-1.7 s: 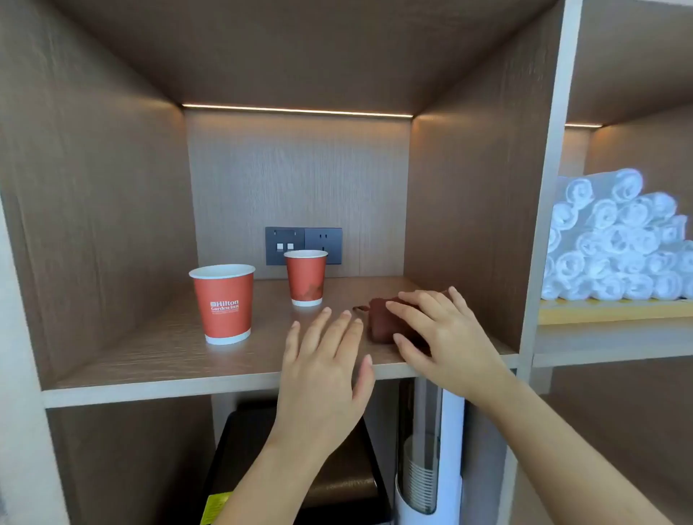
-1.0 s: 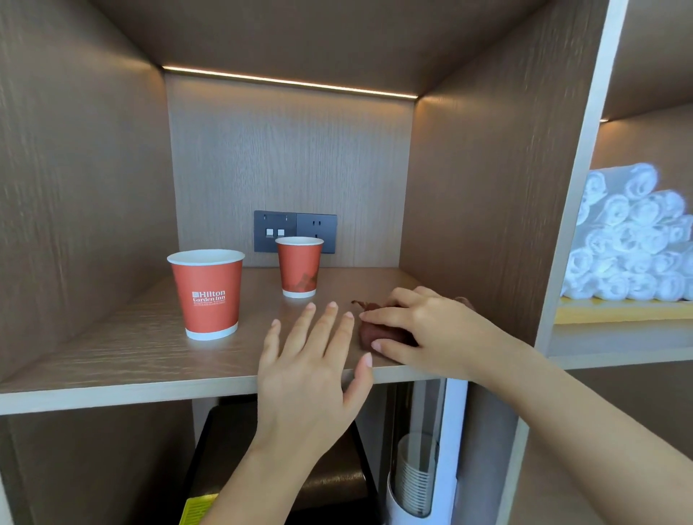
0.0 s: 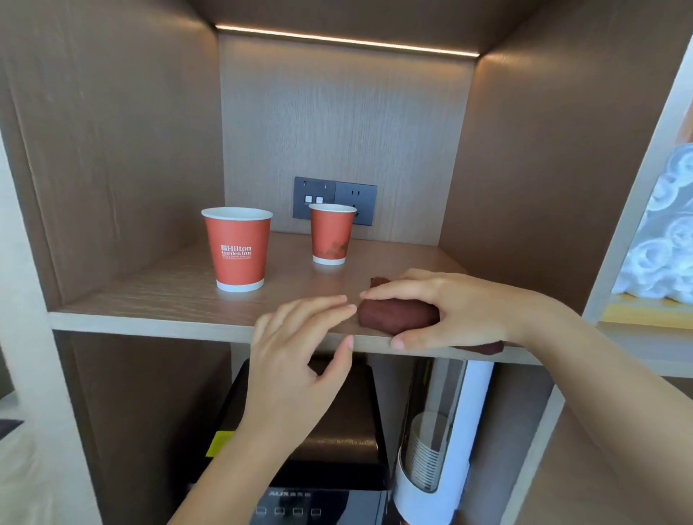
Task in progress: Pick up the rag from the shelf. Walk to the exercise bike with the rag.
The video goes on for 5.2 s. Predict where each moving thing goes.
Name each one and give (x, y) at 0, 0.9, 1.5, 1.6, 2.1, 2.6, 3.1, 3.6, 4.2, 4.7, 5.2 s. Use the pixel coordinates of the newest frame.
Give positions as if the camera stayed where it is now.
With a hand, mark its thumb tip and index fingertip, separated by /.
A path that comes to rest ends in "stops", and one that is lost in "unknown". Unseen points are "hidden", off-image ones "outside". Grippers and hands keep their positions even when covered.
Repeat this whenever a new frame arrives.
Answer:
brown rag: (409, 315) outside hidden hidden hidden hidden hidden hidden hidden hidden hidden
right hand: (386, 339)/(355, 291) outside unknown

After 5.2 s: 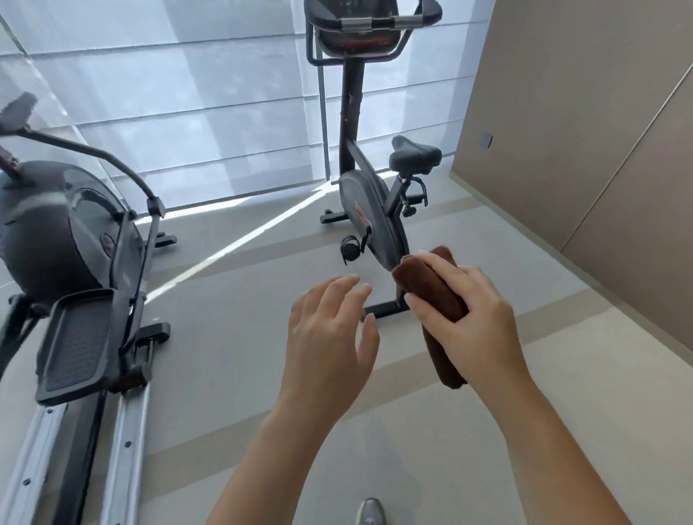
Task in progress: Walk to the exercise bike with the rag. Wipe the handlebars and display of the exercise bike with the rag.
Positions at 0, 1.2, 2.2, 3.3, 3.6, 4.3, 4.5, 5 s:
brown rag: (436, 301) (278, 96) (320, 11) outside outside outside outside outside
left hand: (363, 317)/(361, 292) (252, 103)/(253, 100) (300, 24)/(302, 18) outside outside outside outside outside
right hand: (408, 298)/(418, 252) (268, 97)/(272, 83) (313, 9)/(319, 0) outside outside outside outside outside

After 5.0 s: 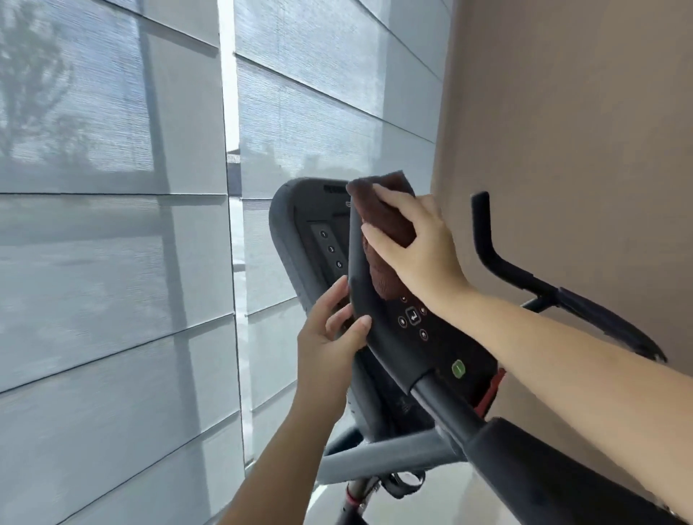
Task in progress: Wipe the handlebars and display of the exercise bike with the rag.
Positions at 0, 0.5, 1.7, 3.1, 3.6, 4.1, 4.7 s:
brown rag: (386, 227) (415, 318) (369, 274) (328, 274) (337, 317) (339, 259) (360, 289)
left hand: (366, 320)/(352, 278) (358, 322)/(347, 281) (340, 284)/(350, 250) (316, 277)/(325, 265) stops
right hand: (365, 227)/(370, 187) (386, 319)/(376, 283) (359, 269)/(357, 231) (329, 269)/(338, 238) (346, 318)/(341, 282) (336, 260)/(349, 231) (362, 279)/(369, 250)

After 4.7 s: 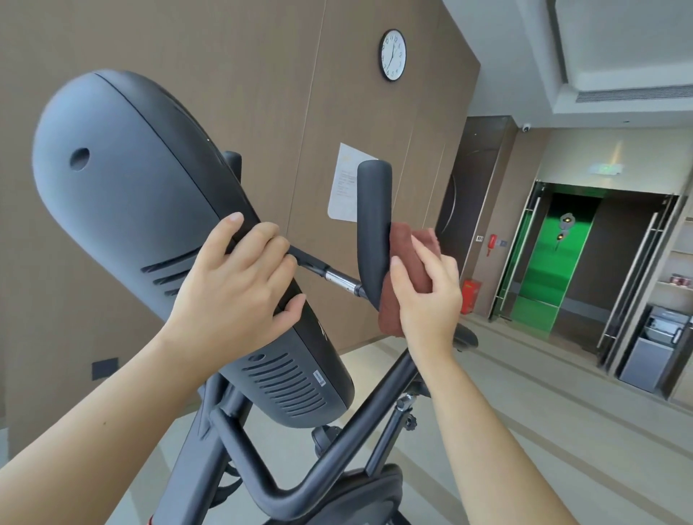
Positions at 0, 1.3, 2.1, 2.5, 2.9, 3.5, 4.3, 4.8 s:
brown rag: (405, 268) (358, 229) (376, 301) (420, 259) (426, 301) (419, 256) (404, 209) (415, 266)
left hand: (290, 277)/(260, 260) (290, 283)/(261, 265) (286, 278)/(258, 261) (324, 294)/(313, 258) (386, 264)/(356, 211) (383, 259)/(380, 214) (370, 257)/(384, 214) (372, 265)/(376, 222)
right hand: (394, 260)/(409, 233) (332, 229)/(345, 204) (361, 304)/(368, 274) (406, 238)/(419, 212) (400, 299)/(405, 272) (398, 250)/(408, 212) (393, 196)/(408, 156) (407, 265)/(406, 227)

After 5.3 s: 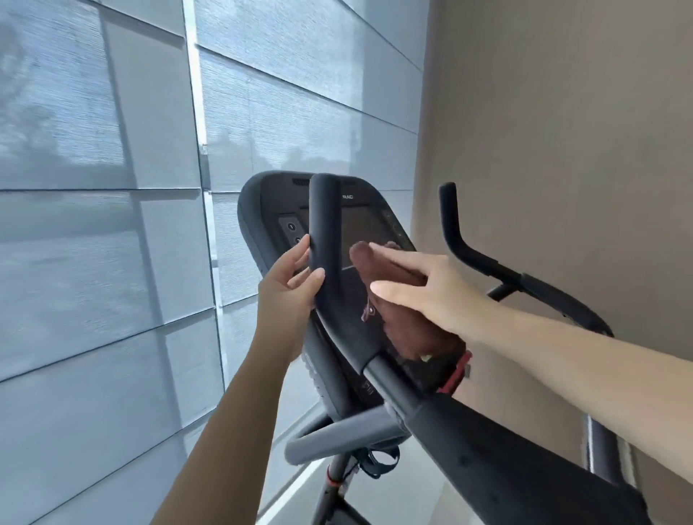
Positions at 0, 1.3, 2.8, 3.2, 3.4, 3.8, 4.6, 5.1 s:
brown rag: (403, 303) (376, 296) (416, 337) (496, 406) (508, 414) (544, 437) (484, 460) (526, 445)
left hand: (321, 272)/(312, 233) (315, 278)/(317, 245) (320, 280)/(311, 248) (369, 333)/(374, 308) (388, 357)/(392, 337) (407, 387)/(410, 367) stops
right hand: (370, 285)/(358, 243) (352, 276)/(348, 253) (373, 326)/(363, 309) (428, 395)/(393, 384) unknown

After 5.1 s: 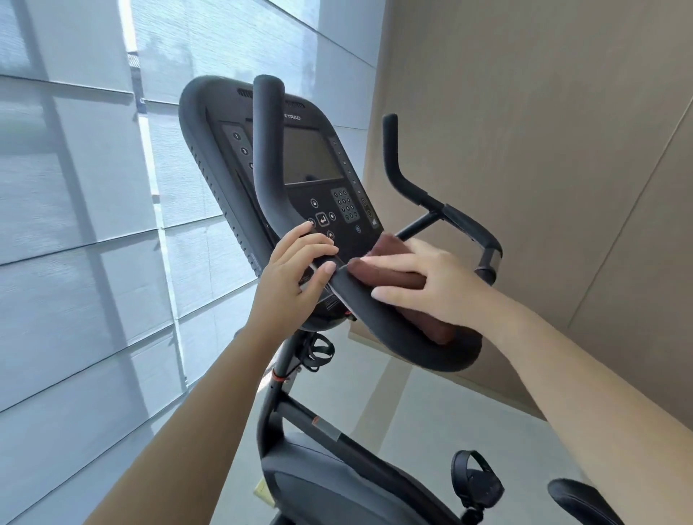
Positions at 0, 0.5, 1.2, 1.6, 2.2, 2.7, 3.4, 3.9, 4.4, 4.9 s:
brown rag: (403, 284) (447, 285) (401, 273) (463, 300) (430, 303) (371, 277) (382, 287) (363, 268) (461, 351) (436, 330)
left hand: (328, 259)/(334, 251) (324, 254)/(330, 249) (331, 251)/(330, 246) (327, 252)/(329, 244) (320, 254)/(332, 246) (323, 258)/(335, 248) (322, 252)/(332, 244) (321, 253)/(331, 245) (329, 267)/(337, 250) (375, 322)/(369, 290)
right hand: (374, 285)/(359, 250) (414, 289)/(398, 264) (376, 277)/(358, 254) (437, 314)/(414, 294) (408, 298)/(386, 283) (355, 270)/(364, 216) (360, 294)/(373, 269) (337, 278)/(351, 250) (454, 346)/(456, 313) (421, 328)/(419, 296)

